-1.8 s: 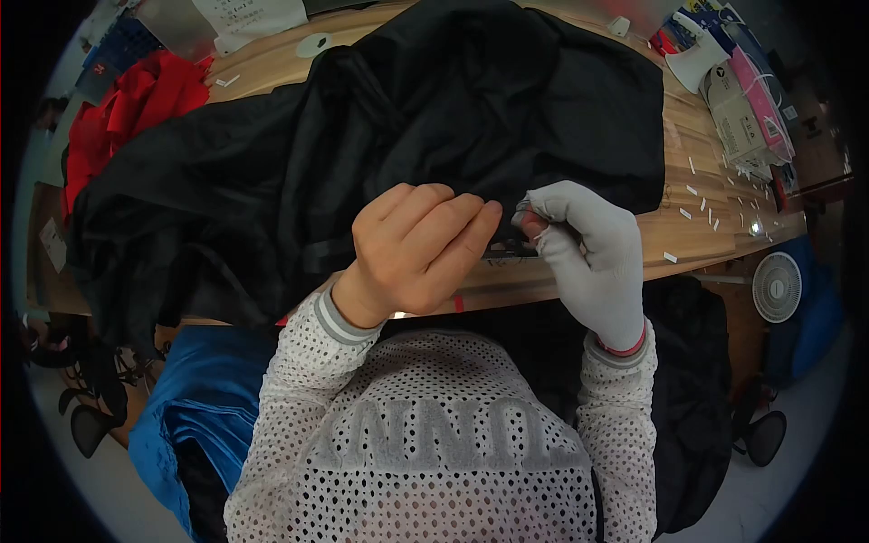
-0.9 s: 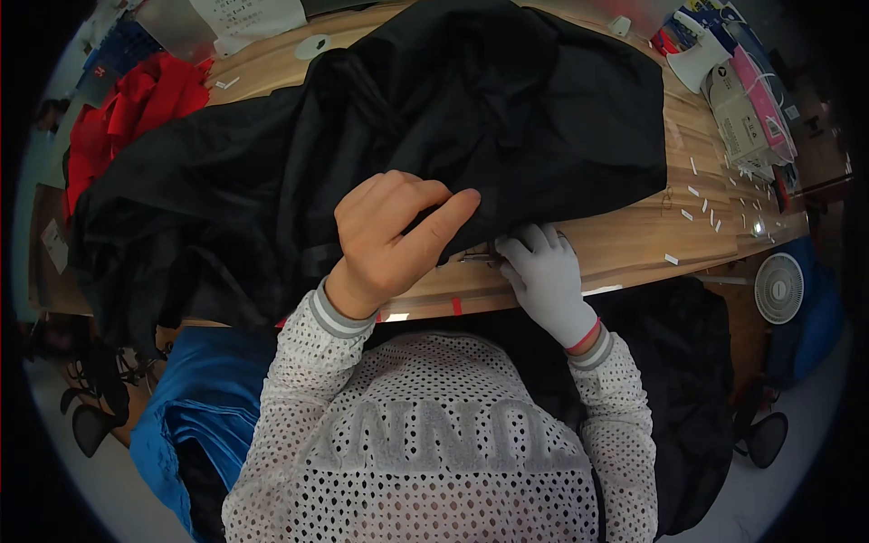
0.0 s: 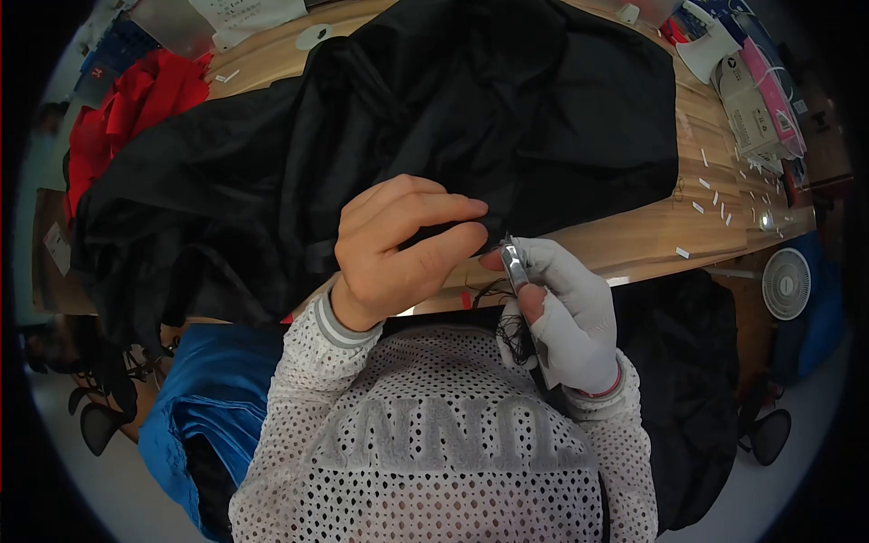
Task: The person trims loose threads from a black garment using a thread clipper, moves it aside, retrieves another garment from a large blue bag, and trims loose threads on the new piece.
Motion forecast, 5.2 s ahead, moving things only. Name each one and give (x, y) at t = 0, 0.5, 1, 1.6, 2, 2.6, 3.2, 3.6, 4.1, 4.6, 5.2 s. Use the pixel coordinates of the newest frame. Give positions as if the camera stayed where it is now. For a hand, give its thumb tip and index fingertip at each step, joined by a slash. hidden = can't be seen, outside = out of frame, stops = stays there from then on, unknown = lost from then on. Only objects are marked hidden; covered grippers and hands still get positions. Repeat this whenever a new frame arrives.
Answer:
black garment: (391, 143) (388, 145) (384, 147) (382, 149) (380, 151) (375, 153) (379, 146) (377, 150) (376, 150) (374, 152) (368, 149)
metal thread clipper: (520, 282) (506, 291) (509, 291) (508, 295) (508, 297) (508, 289) (530, 295) (512, 302) (512, 303) (515, 306) (578, 267)
tangle of black threads: (511, 323) (501, 339) (503, 340) (506, 346) (506, 349) (500, 324) (523, 348) (513, 353) (513, 354) (518, 355) (569, 270)
left hand: (469, 237)/(472, 224) (481, 263)/(471, 239) (482, 271)/(475, 237) (482, 273)/(473, 239) (476, 270)/(474, 241) (483, 261)/(480, 254) (485, 266)/(479, 250) (481, 273)/(473, 252) (469, 268)/(480, 268) (487, 277)/(476, 265) (449, 239)/(459, 235)
right hand: (525, 292)/(491, 253) (515, 309)/(476, 269) (509, 304)/(483, 270) (514, 307)/(485, 269) (515, 311)/(486, 275) (515, 291)/(497, 268) (535, 300)/(502, 263) (516, 311)/(484, 281) (520, 313)/(491, 286) (520, 315)/(492, 282) (583, 241)/(564, 227)

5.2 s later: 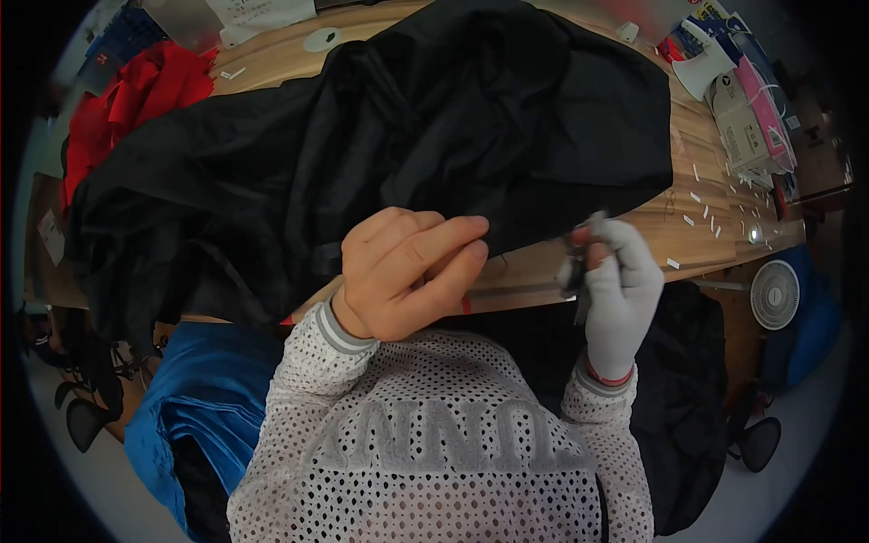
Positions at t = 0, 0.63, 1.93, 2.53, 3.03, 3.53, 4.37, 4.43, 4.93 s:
black garment: (391, 152) (387, 129) (349, 118) (362, 163) (344, 168) (372, 168) (301, 129) (303, 128) (299, 173)
metal thread clipper: (581, 271) (538, 229) stops
tangle of black threads: (570, 276) hidden (525, 240) (525, 240) (525, 240) (515, 224) (389, 283) (394, 252) (412, 356)
left hand: (461, 242)/(474, 239) (467, 203)/(485, 186) (466, 166)/(448, 134) (405, 22)/(408, 9) (355, 21)/(357, 6) (470, 337)/(494, 288) (393, 147)/(401, 124) (393, 152)/(402, 126) (441, 376)/(433, 313)
right hand: (585, 247)/(567, 235) (550, 207)/(556, 167) (579, 176)/(567, 149) (430, 183)/(456, 135) (501, 296)/(506, 262) (506, 267)/(506, 240) (418, 310)/(403, 293) (398, 308)/(388, 280) (430, 346)/(413, 339)

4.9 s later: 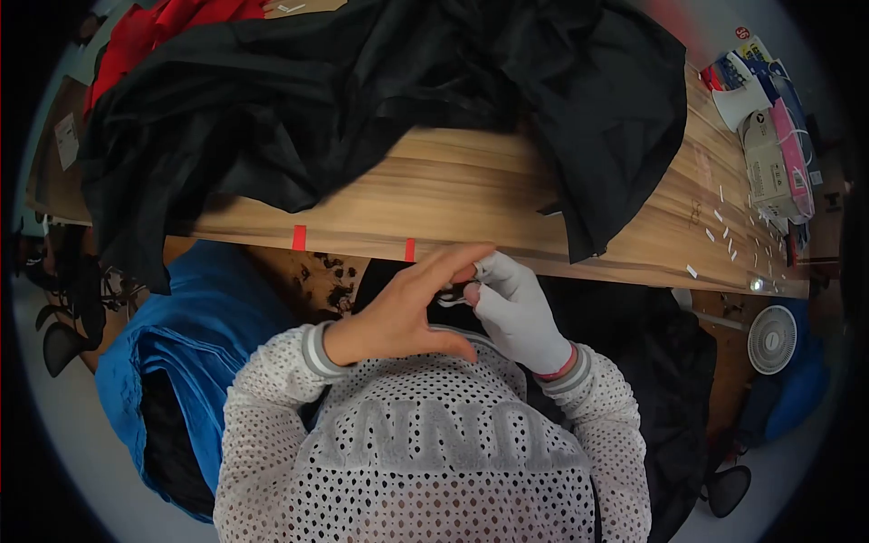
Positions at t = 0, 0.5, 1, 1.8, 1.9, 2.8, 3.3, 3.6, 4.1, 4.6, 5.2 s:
black garment: (380, 79) (380, 79) (380, 79) (253, 21) (269, 9) (734, 494) (680, 476) (680, 476) (680, 476) (680, 476) hidden
tangle of black threads: (455, 289) (320, 276) hidden hidden hidden hidden hidden hidden hidden hidden hidden
left hand: (477, 322)/(484, 249) (319, 272)/(327, 260) (271, 280)/(255, 262) (119, 170)/(109, 152) (110, 114)/(114, 73) (193, 151)/(209, 136) (186, 178)/(197, 173) (187, 203)/(194, 195) (216, 242)/(218, 232) (258, 278)/(253, 259) (209, 371)/(199, 364)
right hand: (468, 288)/(451, 278) (553, 271)/(491, 238) (487, 159)/(449, 68) unknown

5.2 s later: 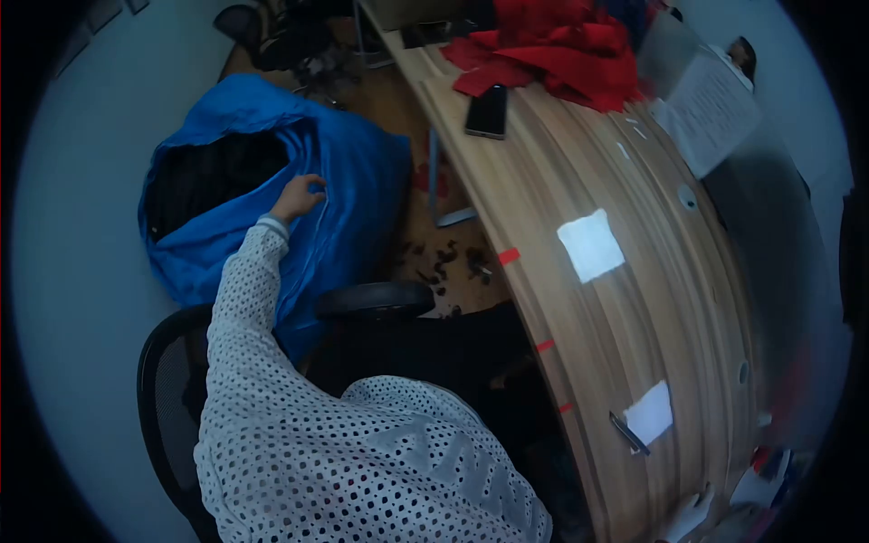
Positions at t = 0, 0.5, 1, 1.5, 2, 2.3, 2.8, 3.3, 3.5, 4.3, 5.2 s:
black garment with white stitching: (217, 176) (217, 176) (217, 176) (225, 170) (211, 158) (177, 124) (361, 63) (521, 60) (527, 62) (554, 87) (693, 240)
left hand: (321, 197)/(322, 184) (234, 171)/(234, 167) (258, 178)/(244, 178) (235, 193)/(234, 195) (186, 135)/(185, 136) (134, 53)/(144, 41) unknown

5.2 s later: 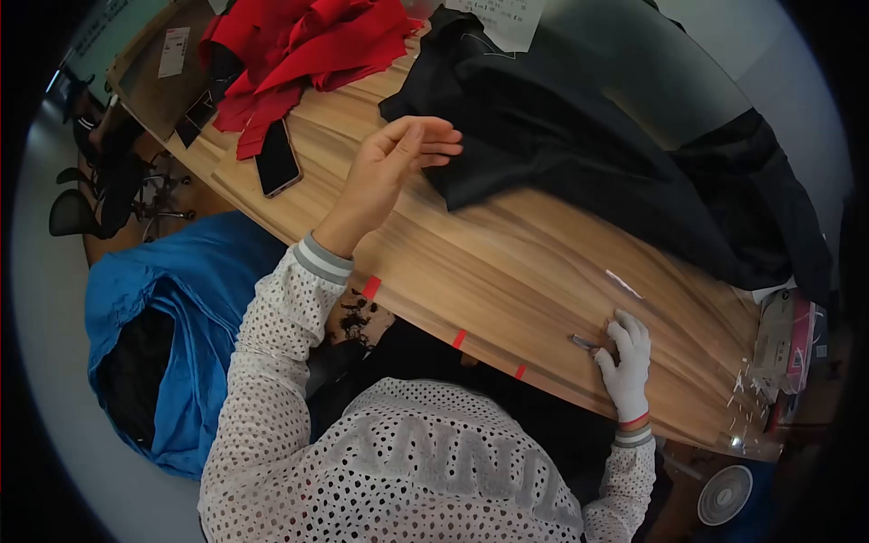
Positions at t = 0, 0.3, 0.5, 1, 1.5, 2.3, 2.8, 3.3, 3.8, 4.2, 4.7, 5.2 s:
metal thread clipper: (587, 343) (584, 331) (608, 313) (648, 111) (648, 122) (620, 163) (647, 186) (679, 190) (706, 178) stops
black garment with white stitching: (611, 163) (611, 163) (600, 155) (610, 149) (601, 158) (601, 134) (622, 151) (628, 153) (613, 154) (618, 136) stops
left hand: (424, 129)/(450, 124) (447, 203)/(423, 178) (461, 194)/(441, 170) (438, 44)/(423, 20) (497, 191)/(487, 143) (490, 191)/(488, 153) (503, 93)/(510, 84) (486, 41)/(489, 33) (471, 159)/(421, 86) (417, 124)/(384, 69) (411, 107)/(386, 74) (401, 94)/(385, 71)
right hand: (598, 354)/(609, 324) (594, 343)/(600, 328) (603, 331)/(613, 314) (637, 124)/(658, 103) (645, 137)/(651, 137) (625, 179)/(631, 154) (642, 187)/(648, 177) (667, 184)/(668, 193) (699, 169)/(692, 172) (705, 168)/(698, 170) (703, 166)/(695, 173) (703, 168)/(695, 178)

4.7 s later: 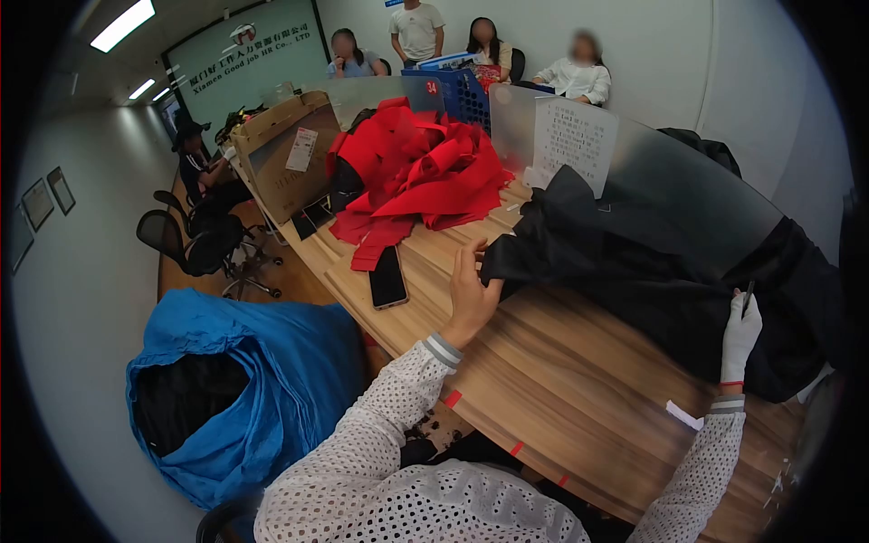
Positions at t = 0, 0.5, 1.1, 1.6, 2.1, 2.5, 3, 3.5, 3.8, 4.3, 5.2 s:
metal thread clipper: (747, 300) (747, 301) (751, 302) (753, 300) (705, 342) (690, 371) (690, 371) (690, 389) (598, 390) (630, 361) (679, 307)
black garment with white stitching: (665, 285) (662, 285) (668, 278) (663, 293) (663, 323) (662, 334) (648, 337) (636, 318) (631, 301) (666, 218) (640, 313)
left hand: (501, 268)/(483, 240) (494, 260)/(483, 239) (495, 251)/(483, 233) (473, 258)/(483, 258) (467, 338)/(468, 314) (545, 313)/(587, 273) (447, 270)/(435, 263) (502, 211)/(485, 209) (514, 180)/(509, 176) (549, 257)/(571, 241) (385, 354)/(393, 342)
right hand: (740, 291)/(735, 298) (740, 293)/(736, 302) (744, 295)/(739, 301) (749, 295)/(744, 295) (700, 343)/(702, 350) (687, 371)/(689, 374) (687, 369)/(689, 374) (690, 386)/(695, 371) (605, 401)/(596, 383) (587, 289)/(584, 271) (681, 316)/(677, 298)

